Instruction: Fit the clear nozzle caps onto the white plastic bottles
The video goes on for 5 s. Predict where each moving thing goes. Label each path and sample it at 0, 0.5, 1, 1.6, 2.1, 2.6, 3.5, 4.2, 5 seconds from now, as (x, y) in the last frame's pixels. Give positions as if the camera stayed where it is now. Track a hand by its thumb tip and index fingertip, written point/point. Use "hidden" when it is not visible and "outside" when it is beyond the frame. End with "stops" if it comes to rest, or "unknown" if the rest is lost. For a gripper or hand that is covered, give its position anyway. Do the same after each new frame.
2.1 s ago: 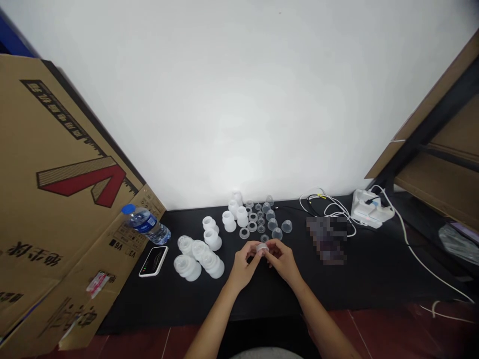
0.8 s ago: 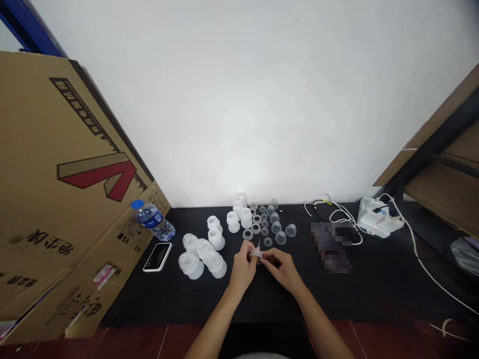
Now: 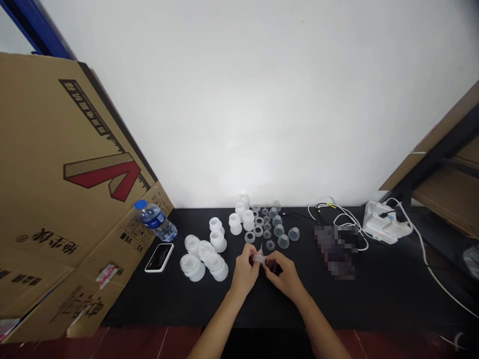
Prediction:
clear nozzle cap with collar: (259, 257) (270, 253) (265, 259) (264, 263) (271, 256) (273, 254) (267, 248) (263, 254) (261, 258)
white plastic bottle: (218, 241) (218, 241) (219, 244) (226, 244) (254, 246) (257, 247) (250, 256) (245, 255) (243, 256)
left hand: (259, 253)/(256, 257) (257, 259)/(262, 249) (215, 238)/(217, 242) (224, 235)/(223, 241) (256, 248)/(252, 235) (259, 255)/(256, 241) (248, 260)/(243, 249) (237, 254)/(236, 244) (236, 252)/(236, 243)
right hand: (265, 266)/(263, 264) (273, 255)/(273, 252) (268, 261)/(268, 259) (267, 265)/(269, 266) (273, 256)/(272, 253) (275, 254)/(270, 248) (273, 255)/(269, 244) (268, 259)/(267, 253) (266, 260)/(265, 258)

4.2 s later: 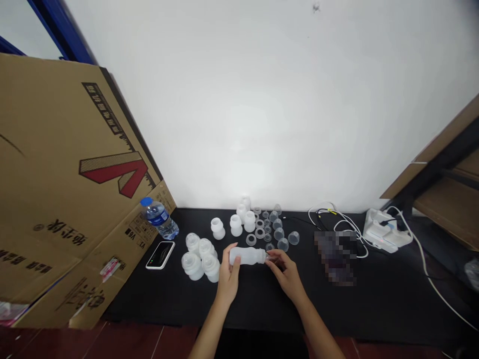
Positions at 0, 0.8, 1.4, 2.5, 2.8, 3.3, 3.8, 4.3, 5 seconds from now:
clear nozzle cap with collar: (263, 256) (261, 260) (263, 260) (267, 260) (267, 259) (267, 263) (272, 260) (269, 253) (260, 252)
white plastic bottle: (245, 256) (243, 257) (245, 259) (249, 259) (250, 260) (250, 262) (256, 267) (254, 263) (243, 257)
left hand: (237, 254)/(236, 244) (236, 253)/(236, 244) (238, 254)/(239, 246) (244, 259)/(242, 248) (244, 259)/(242, 250) (246, 262)/(243, 253) (256, 272)/(257, 259) (255, 269)/(253, 256) (242, 257)/(236, 249)
right hand: (267, 261)/(267, 255) (265, 262)/(265, 260) (271, 257)/(270, 275) (273, 256)/(275, 271) (268, 262)/(269, 253) (264, 267)/(264, 260) (270, 264)/(268, 254) (277, 254)/(273, 246) (291, 247)/(288, 251)

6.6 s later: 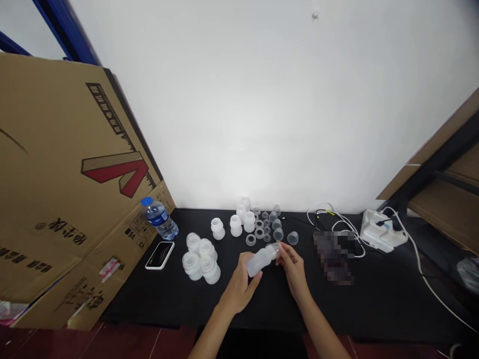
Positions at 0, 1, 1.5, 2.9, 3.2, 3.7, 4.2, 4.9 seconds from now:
clear nozzle cap with collar: (272, 250) (250, 246) (218, 249) stops
white plastic bottle: (259, 261) (248, 255) (221, 255) stops
clear dome cover: (276, 248) (251, 244) (216, 246) stops
clear screw collar ring: (251, 239) (251, 239) (251, 239) (251, 239) (251, 239) (257, 248) (261, 248) (266, 257)
left hand: (257, 272)/(254, 257) (251, 262)/(246, 245) (262, 290)/(256, 260) (248, 271)/(237, 253) (253, 260)/(250, 241) (258, 251)/(257, 252) (259, 251)/(261, 244) (266, 260)/(272, 257)
right hand: (281, 248)/(277, 243) (261, 266)/(258, 263) (262, 263)/(258, 266) (272, 255)/(269, 259) (272, 252)/(273, 243) (268, 257)/(266, 254) (269, 259)/(266, 251) (269, 259)/(269, 256)

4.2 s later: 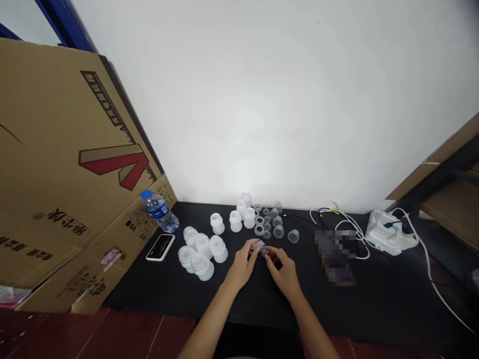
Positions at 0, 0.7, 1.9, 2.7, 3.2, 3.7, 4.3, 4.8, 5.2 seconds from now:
white plastic bottle: (217, 223) (217, 223) (217, 223) (217, 223) (217, 223) (217, 223) (218, 225) (237, 229) (252, 253)
clear screw collar ring: (260, 245) (265, 255) (260, 257) (259, 260) (258, 256) (266, 258) (260, 262) (265, 259) (266, 259)
clear nozzle tip: (264, 250) (266, 254) (262, 253) (260, 255) (260, 252) (267, 253) (261, 261) (265, 258) (268, 258)
left hand: (258, 249)/(260, 241) (265, 257)/(271, 255) (257, 259)/(260, 255) (256, 259)/(258, 257) (256, 255)/(257, 254) (257, 267)/(270, 256) (217, 222)/(217, 212) (234, 225)/(235, 218) (252, 253)/(252, 237)
right hand: (268, 256)/(265, 248) (268, 257)/(269, 253) (267, 261)/(265, 259) (266, 264)/(261, 264) (264, 265)/(260, 262) (264, 258)/(264, 246) (261, 261)/(257, 259) (266, 255)/(263, 259) (268, 254)/(269, 260)

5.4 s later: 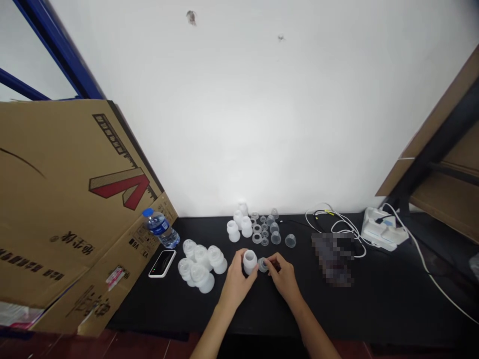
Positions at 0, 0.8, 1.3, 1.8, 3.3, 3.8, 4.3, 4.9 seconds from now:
left hand: (254, 265)/(250, 254) (246, 268)/(242, 257) (239, 263)/(237, 250) (236, 261)/(232, 246) (236, 260)/(235, 248) (238, 261)/(237, 251) (238, 262)/(238, 253) (247, 271)/(244, 256)
right hand: (264, 259)/(267, 266) (274, 252)/(274, 257) (268, 257)/(268, 259) (264, 262)/(264, 261) (266, 259)/(268, 269) (267, 258)/(271, 272) (258, 272)/(259, 260) (261, 268)/(264, 253)

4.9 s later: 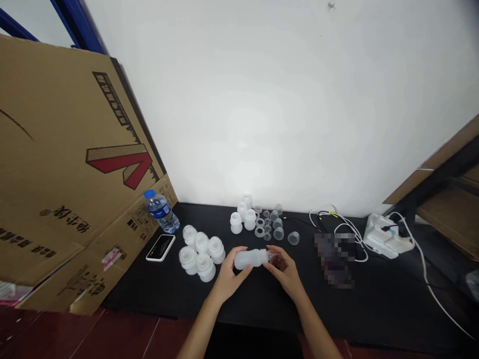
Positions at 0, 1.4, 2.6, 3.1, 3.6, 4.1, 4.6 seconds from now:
clear screw collar ring: (264, 256) (266, 262) (265, 258) (265, 258) (263, 256) (259, 249) (257, 246)
clear nozzle tip: (269, 256) (271, 262) (270, 256) (270, 255) (268, 254) (264, 246) (262, 243)
clear dome cover: (278, 233) (278, 233) (278, 233) (278, 233) (278, 233) (277, 241) (268, 252)
left hand: (250, 264)/(247, 249) (256, 272)/(254, 259) (256, 270)/(253, 255) (256, 270)/(253, 255) (254, 268)/(251, 253) (250, 263)/(247, 249) (248, 259)/(245, 247)
right hand: (265, 264)/(267, 248) (263, 267)/(263, 256) (273, 252)/(272, 257) (274, 252)/(272, 257) (280, 245)/(277, 253) (272, 241)/(274, 238) (268, 244)/(269, 245)

